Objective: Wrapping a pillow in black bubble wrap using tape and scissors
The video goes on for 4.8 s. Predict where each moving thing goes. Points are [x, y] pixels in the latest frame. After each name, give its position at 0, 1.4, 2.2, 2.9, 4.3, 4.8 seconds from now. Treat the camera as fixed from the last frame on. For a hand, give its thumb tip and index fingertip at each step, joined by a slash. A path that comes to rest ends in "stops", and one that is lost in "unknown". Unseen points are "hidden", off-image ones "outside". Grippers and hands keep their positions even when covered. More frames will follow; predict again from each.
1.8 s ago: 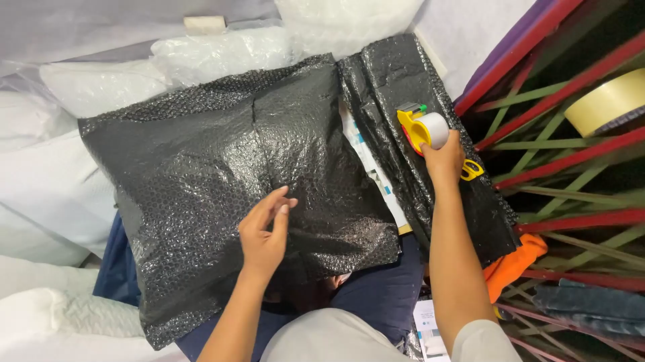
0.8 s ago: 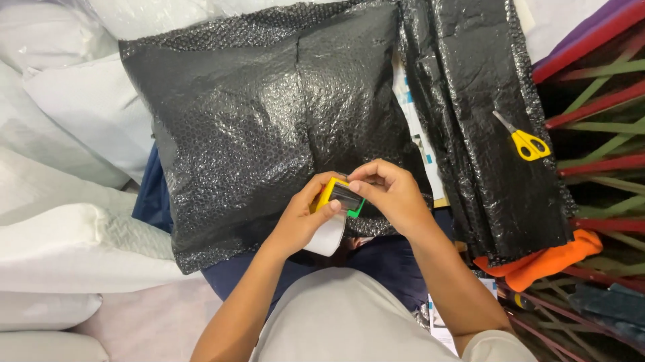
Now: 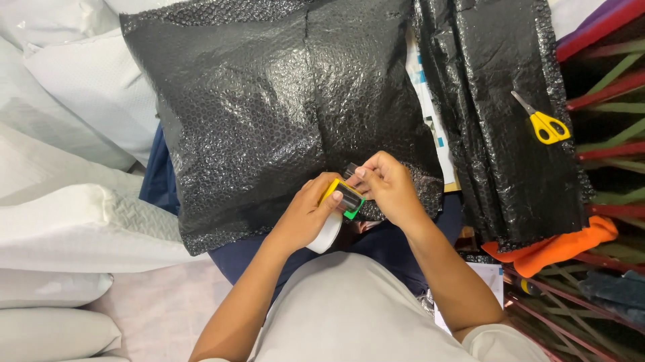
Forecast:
yellow tape dispenser with clear tape roll: [332, 214] [336, 234] [324, 223] [304, 232] stops
yellow-handled scissors: [543, 122] [543, 122] [551, 133] [380, 211] [377, 210] [375, 209]
left hand: [339, 190]/[344, 181] [346, 232]/[360, 190] [332, 215]/[351, 170] [325, 227]/[345, 179] stops
right hand: [361, 170]/[360, 175] [393, 170]/[364, 174] [567, 149]/[575, 143] [388, 227]/[382, 220] [382, 218]/[387, 221] [381, 220]/[381, 219]

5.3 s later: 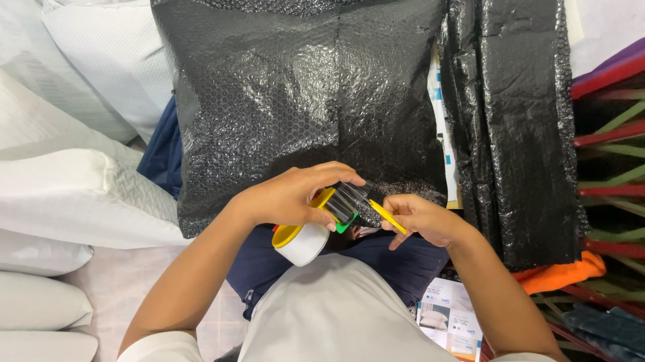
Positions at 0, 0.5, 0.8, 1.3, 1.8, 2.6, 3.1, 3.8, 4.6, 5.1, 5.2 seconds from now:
yellow tape dispenser with clear tape roll: [310, 229] [322, 215] [392, 184] [459, 144] [523, 102] [544, 98] stops
yellow-handled scissors: [381, 211] [412, 189] [525, 164] [538, 163] stops
small piece of clear tape: hidden [365, 155] [420, 109] [459, 67] [461, 112] [347, 177] [330, 209] [391, 163] [398, 67] [368, 70] [367, 70]
left hand: [333, 227]/[358, 182] [340, 214]/[359, 154] [415, 170]/[415, 108] [484, 117]/[451, 73] [452, 128]/[454, 111] [327, 186]/[341, 175] [306, 205]/[328, 210] [268, 152]/[263, 135] [317, 121]/[306, 79] [330, 121]/[321, 80] [329, 120]/[322, 80]
right hand: [382, 223]/[389, 225] [420, 208]/[422, 202] [521, 176]/[529, 176] [448, 185]/[465, 166] [507, 123]/[527, 125] [451, 154]/[475, 138] [329, 206]/[332, 214] [402, 171]/[408, 173] [365, 106]/[400, 85] [346, 107]/[374, 83] [346, 106]/[375, 81]

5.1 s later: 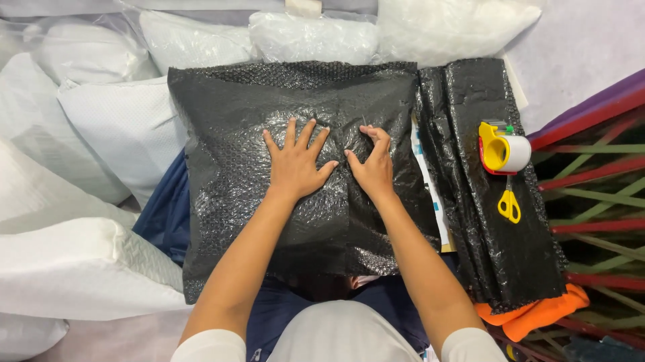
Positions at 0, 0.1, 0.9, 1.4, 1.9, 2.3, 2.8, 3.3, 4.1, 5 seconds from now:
small piece of clear tape: [364, 124] [364, 123] [362, 116] [361, 112] [351, 111] [339, 109] [333, 111] [333, 114] hidden hidden
left hand: [334, 163]/[326, 131] [333, 163]/[326, 131] [336, 146]/[326, 117] [337, 148]/[324, 118] [335, 156]/[332, 128] [335, 158]/[332, 129] [335, 157]/[332, 129] [336, 156]/[332, 130] [335, 156]/[331, 130] [371, 153]/[365, 132]
right hand: [346, 153]/[369, 133] [346, 152]/[370, 132] [352, 132]/[372, 116] [350, 134]/[364, 115] [351, 111]/[360, 115] [345, 110]/[352, 109] [340, 113]/[351, 111] [338, 114]/[350, 111] [335, 124]/[336, 114] [484, 168]/[535, 166]

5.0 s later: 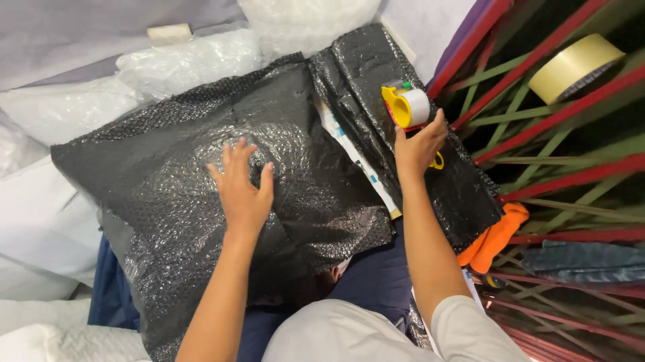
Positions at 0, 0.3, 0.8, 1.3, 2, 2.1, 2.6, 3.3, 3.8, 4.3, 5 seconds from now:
yellow tape dispenser with clear tape roll: [406, 106] [404, 107] [325, 179] [311, 237] [305, 242] [306, 245] [304, 256] [308, 251] [304, 251] [292, 250] [277, 261]
yellow-handled scissors: [436, 159] [436, 159] [436, 159] [436, 159] [436, 159] [436, 159] [436, 159] [436, 159] [435, 142] [441, 140] [348, 227]
left hand: [270, 165]/[255, 148] [321, 179]/[315, 157] [309, 160]/[309, 153] [322, 218]/[316, 195] [319, 228]/[309, 204] [318, 228]/[304, 197] [318, 240]/[315, 218] [318, 239]/[317, 207] [310, 242]/[312, 206] [299, 241]/[300, 205] [292, 250]/[294, 209]
right hand: [398, 128]/[438, 110] [401, 127]/[423, 113] [330, 219]/[356, 190] [317, 196]/[318, 191] [317, 197]/[322, 200] [317, 198]/[322, 201] [319, 206]/[320, 208] [396, 150]/[399, 152] [437, 150]/[450, 148] [446, 150]/[460, 151] [358, 242]/[353, 230]

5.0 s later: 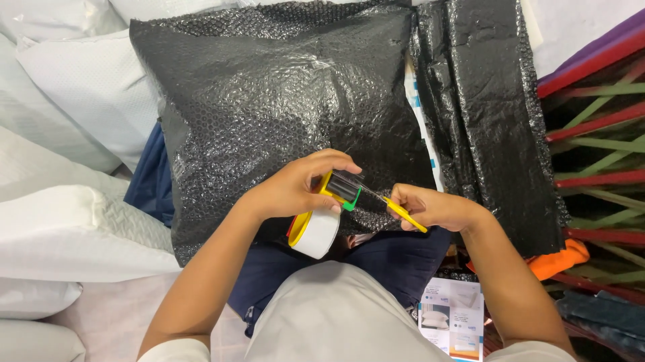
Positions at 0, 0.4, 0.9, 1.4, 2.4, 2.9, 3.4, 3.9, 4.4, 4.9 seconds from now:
yellow tape dispenser with clear tape roll: [321, 217] [318, 219] [316, 219] [317, 222] [335, 204] [425, 170] [431, 150] [495, 104] [507, 98] [494, 93]
yellow-handled scissors: [396, 208] [386, 203] [383, 200] [381, 200] [413, 181] [513, 158] [522, 154] stops
small piece of clear tape: hidden hidden hidden hidden [360, 147] [426, 101] [411, 84] [360, 143] [342, 156] [332, 178]
left hand: [338, 211]/[355, 172] [335, 213]/[353, 175] [334, 211]/[351, 173] [336, 216]/[354, 177] [351, 198]/[361, 147] [436, 155]/[425, 104] [432, 127]/[406, 85] [354, 167]/[356, 146] [318, 177]/[336, 160] [310, 190]/[329, 174]
right hand: [399, 227]/[396, 213] [394, 221]/[393, 207] [391, 212]/[394, 207] [387, 213]/[389, 205] [424, 197]/[427, 193] [508, 168]/[520, 169] [422, 183]/[431, 168] [483, 110]/[497, 119] [488, 120]/[515, 110] [336, 178]/[337, 180]

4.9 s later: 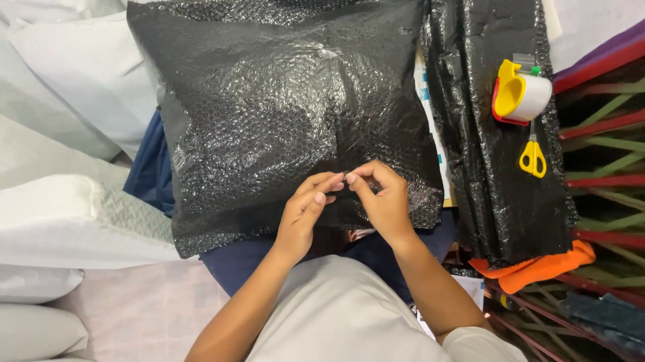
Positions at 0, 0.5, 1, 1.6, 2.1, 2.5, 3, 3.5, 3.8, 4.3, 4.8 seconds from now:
small piece of clear tape: [345, 178] [335, 185] [335, 224] [379, 208] [355, 187] [348, 184] [350, 190] [349, 187] [351, 187] [347, 181] [342, 178]
left hand: [323, 192]/[343, 174] [295, 180]/[329, 184] [302, 196]/[332, 220] [303, 203]/[301, 189] [311, 186]/[309, 174] [317, 195]/[316, 175] [313, 186]/[314, 186] [322, 181]/[325, 174] [330, 178]/[334, 158] [333, 176]/[339, 159] [337, 172]/[342, 159]
right hand: [348, 177]/[349, 179] [350, 194]/[352, 174] [334, 223]/[334, 226] [376, 210]/[381, 207] [356, 186]/[360, 184] [349, 185]/[355, 187] [353, 188]/[354, 188] [351, 188]/[354, 188] [355, 187]/[357, 189] [350, 183]/[355, 183] [350, 182]/[356, 177]

